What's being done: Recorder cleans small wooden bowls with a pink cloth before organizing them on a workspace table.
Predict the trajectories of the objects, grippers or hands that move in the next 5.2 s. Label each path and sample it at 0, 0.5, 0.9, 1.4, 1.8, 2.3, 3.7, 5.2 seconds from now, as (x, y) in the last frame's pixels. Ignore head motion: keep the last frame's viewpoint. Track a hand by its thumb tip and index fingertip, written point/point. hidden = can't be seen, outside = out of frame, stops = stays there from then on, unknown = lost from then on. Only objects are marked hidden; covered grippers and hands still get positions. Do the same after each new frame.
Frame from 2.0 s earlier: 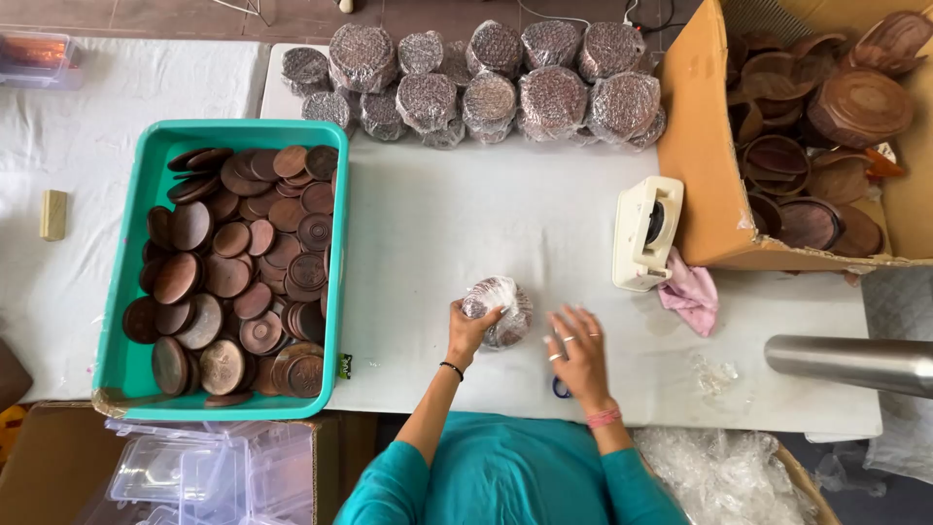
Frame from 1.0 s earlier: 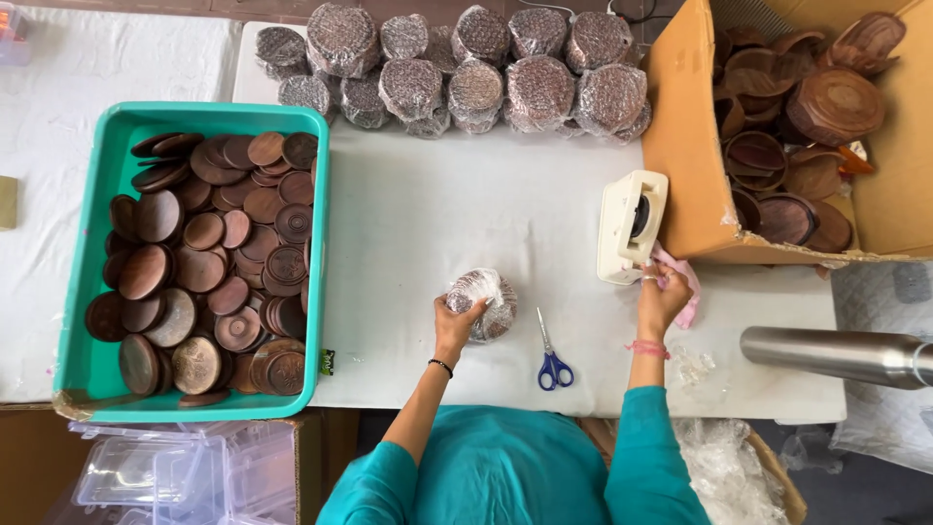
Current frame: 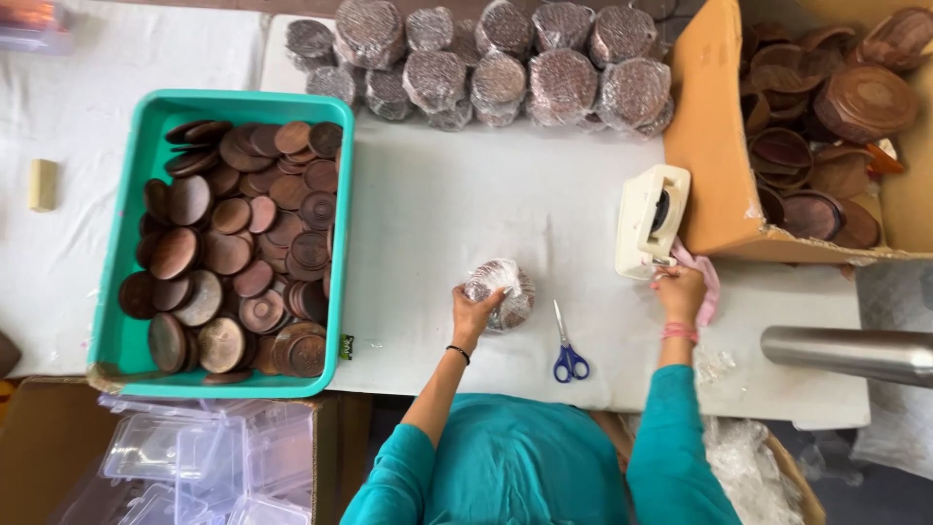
bubble-wrapped wooden bowl: (500, 293) (500, 289) (498, 289) (500, 291) (498, 289) (498, 286) (534, 264) (484, 127)
strip of clear tape: hidden (618, 307) (511, 286) (510, 286) hidden hidden hidden hidden
left hand: (504, 289)/(471, 285) (504, 286)/(466, 281) (503, 285)/(473, 281) (497, 287)/(473, 283) (494, 283)/(471, 283) (474, 270)/(492, 272) (514, 269)/(516, 271) (469, 123)/(472, 146)
right hand: (657, 269)/(656, 270) (620, 305)/(618, 301) (516, 286)/(517, 292) (511, 287)/(521, 301) (517, 306)/(525, 328) (489, 338)/(514, 274) (570, 267)/(555, 251) (573, 267)/(554, 269)

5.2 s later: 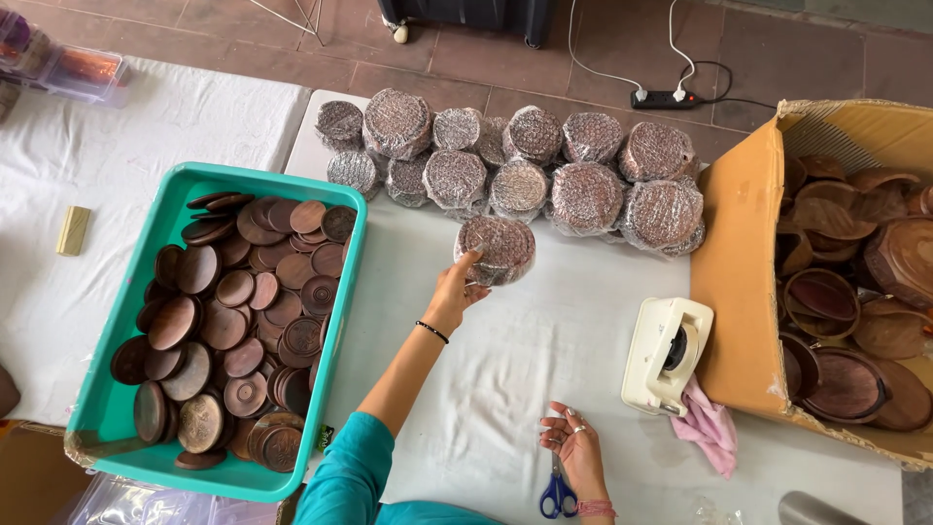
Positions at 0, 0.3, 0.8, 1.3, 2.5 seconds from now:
bubble-wrapped wooden bowl: (494, 248) (497, 241) (548, 248) (619, 183) (640, 157)
left hand: (475, 253)/(479, 266) (479, 247)/(484, 256) (525, 251)/(520, 258) (604, 187)/(585, 192) (478, 157)/(437, 107)

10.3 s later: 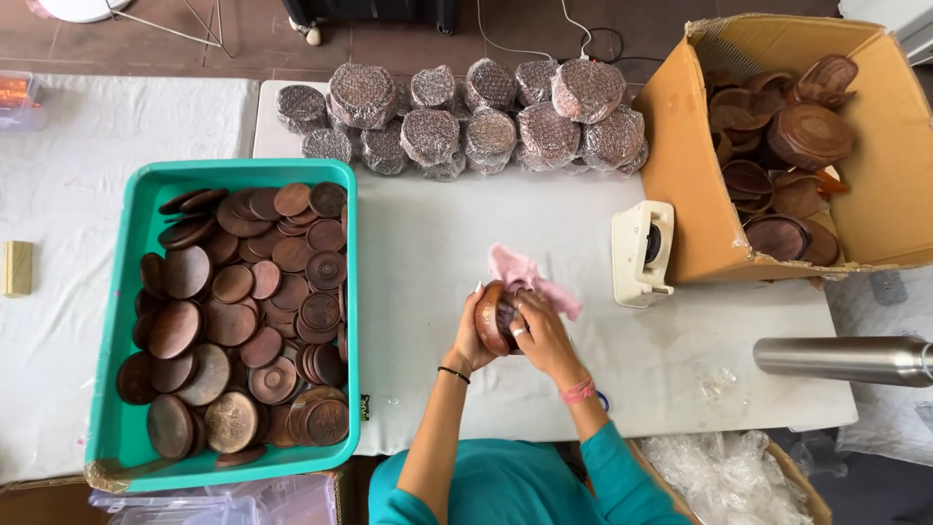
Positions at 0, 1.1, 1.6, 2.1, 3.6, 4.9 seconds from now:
pink cloth: (531, 280) (532, 293) (541, 271) (537, 296) (538, 267) (526, 305)
notched wooden bowl: (500, 318) (513, 307) (515, 310) (516, 310) (518, 304) (507, 302)
left hand: (477, 284)/(518, 291) (492, 280)/(523, 256) (503, 282)/(534, 260) (506, 286)/(524, 260) (498, 279)/(524, 252) (493, 282)/(512, 256)
right hand: (518, 316)/(507, 298) (524, 333)/(516, 320) (533, 312)/(525, 294) (548, 283)/(537, 273) (531, 299)/(522, 287) (516, 317)/(502, 303)

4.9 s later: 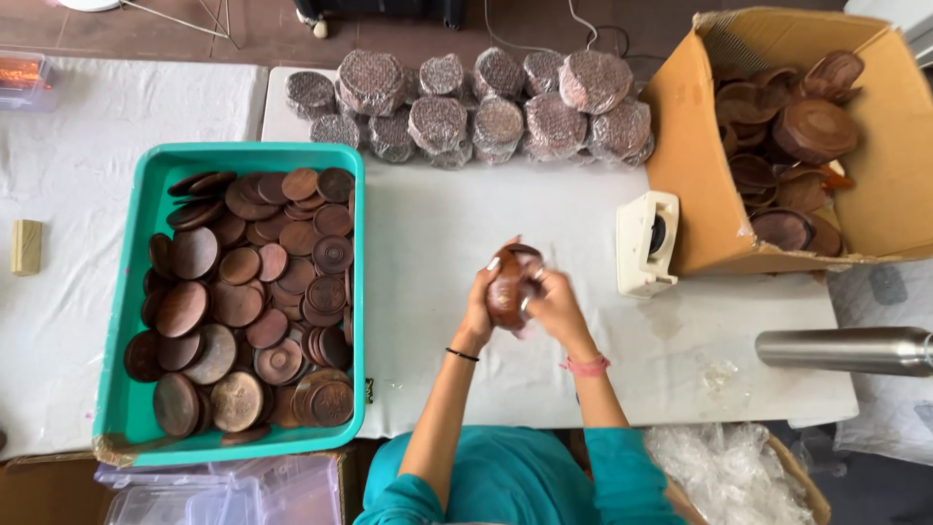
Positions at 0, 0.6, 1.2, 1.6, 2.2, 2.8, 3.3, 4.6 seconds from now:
pink cloth: (531, 292) (540, 262) (530, 256) hidden hidden hidden (544, 345) (592, 266)
notched wooden bowl: (513, 286) (520, 291) (512, 283) (522, 293) (530, 296) (547, 290) (533, 295) (519, 278)
left hand: (499, 265)/(518, 242) (501, 267)/(518, 243) (499, 266)/(499, 238) (481, 260)/(489, 235) (591, 478)/(655, 453) (522, 373)/(524, 368) outside (475, 240)/(500, 250)
right hand: (521, 303)/(508, 289) (533, 283)/(522, 272) (512, 293)/(509, 259) (545, 294)/(525, 277) (575, 289)/(546, 279) (589, 286)/(561, 275) (584, 287)/(551, 277) (578, 251)/(587, 253)

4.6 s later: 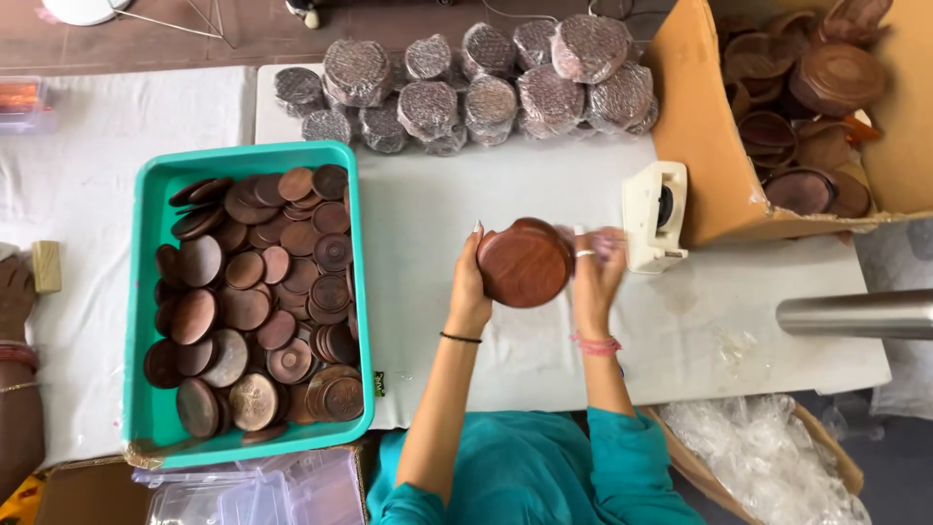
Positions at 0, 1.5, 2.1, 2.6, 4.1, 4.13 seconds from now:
pink cloth: (599, 248) (524, 270) (517, 270) (541, 259) (505, 294) (504, 308)
notched wooden bowl: (525, 264) (497, 263) (499, 260) (508, 274) (491, 265) (495, 266)
left hand: (477, 228)/(504, 237) (451, 256)/(476, 250) (421, 258)/(491, 250) (445, 253)/(507, 252) (447, 249)/(489, 226) (446, 249)/(489, 227)
right hand: (583, 233)/(594, 235) (529, 255)/(526, 228) (490, 312)/(476, 280) (527, 235)/(519, 207) (512, 263)/(515, 246) (503, 276)/(505, 259)

